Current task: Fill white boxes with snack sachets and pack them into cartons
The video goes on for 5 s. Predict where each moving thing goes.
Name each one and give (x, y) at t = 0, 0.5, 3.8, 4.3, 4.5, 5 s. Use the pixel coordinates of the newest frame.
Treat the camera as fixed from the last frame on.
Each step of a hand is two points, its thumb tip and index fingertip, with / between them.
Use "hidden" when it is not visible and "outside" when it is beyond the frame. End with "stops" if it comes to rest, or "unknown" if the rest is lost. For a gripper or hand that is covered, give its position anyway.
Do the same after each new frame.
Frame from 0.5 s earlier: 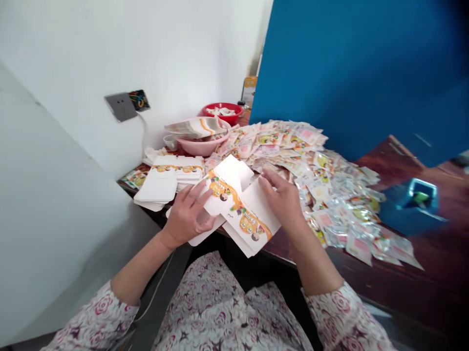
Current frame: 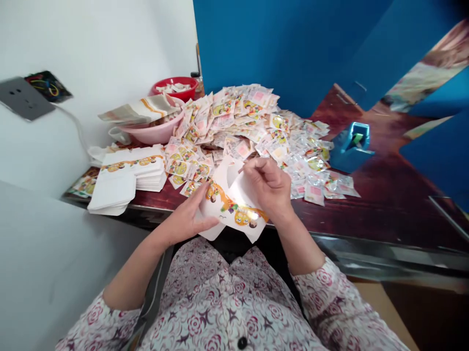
white folding box with orange print: (233, 203) (218, 191) (234, 197) (247, 200) stops
left hand: (218, 220)/(212, 182) (203, 193)/(207, 178) unknown
right hand: (247, 167)/(244, 172) (253, 157)/(248, 156) (245, 195)/(238, 196) unknown

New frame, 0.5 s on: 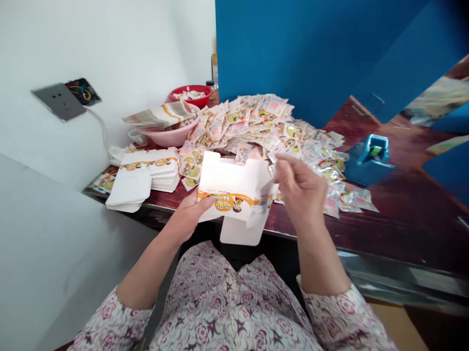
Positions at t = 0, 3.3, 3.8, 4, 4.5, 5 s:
white folding box with orange print: (233, 195) (249, 201) (262, 205) (260, 201) (260, 203) (263, 208)
right hand: (271, 164)/(264, 163) (259, 201)/(252, 202) unknown

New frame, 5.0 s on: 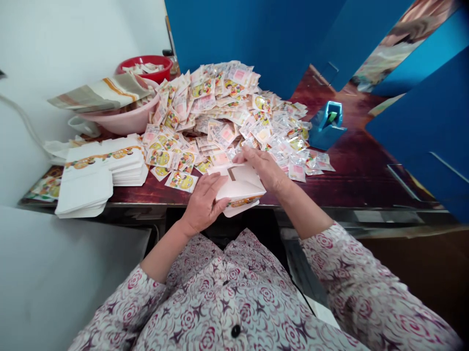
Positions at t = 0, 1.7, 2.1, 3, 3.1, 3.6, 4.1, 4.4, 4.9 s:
white folding box with orange print: (238, 185) (149, 196) (130, 189) (136, 180) stops
small stack of snack sachets: hidden hidden hidden (214, 162) (207, 186) (213, 193) (218, 191) (218, 193) (223, 193)
left hand: (229, 200)/(227, 176) (123, 204)/(110, 173) (105, 194)/(113, 188) (163, 198)/(155, 182) (199, 197)/(189, 175) (206, 195)/(207, 194) (211, 196)/(215, 188) (212, 197)/(212, 196) (213, 196)/(218, 193)
right hand: (241, 151)/(236, 164) (176, 204)/(174, 214) (149, 196)/(143, 200) (218, 165)/(216, 168) (214, 183)/(211, 189) (216, 166)/(217, 164) (219, 170)/(219, 169) (225, 169)/(225, 166) (232, 163)/(228, 161)

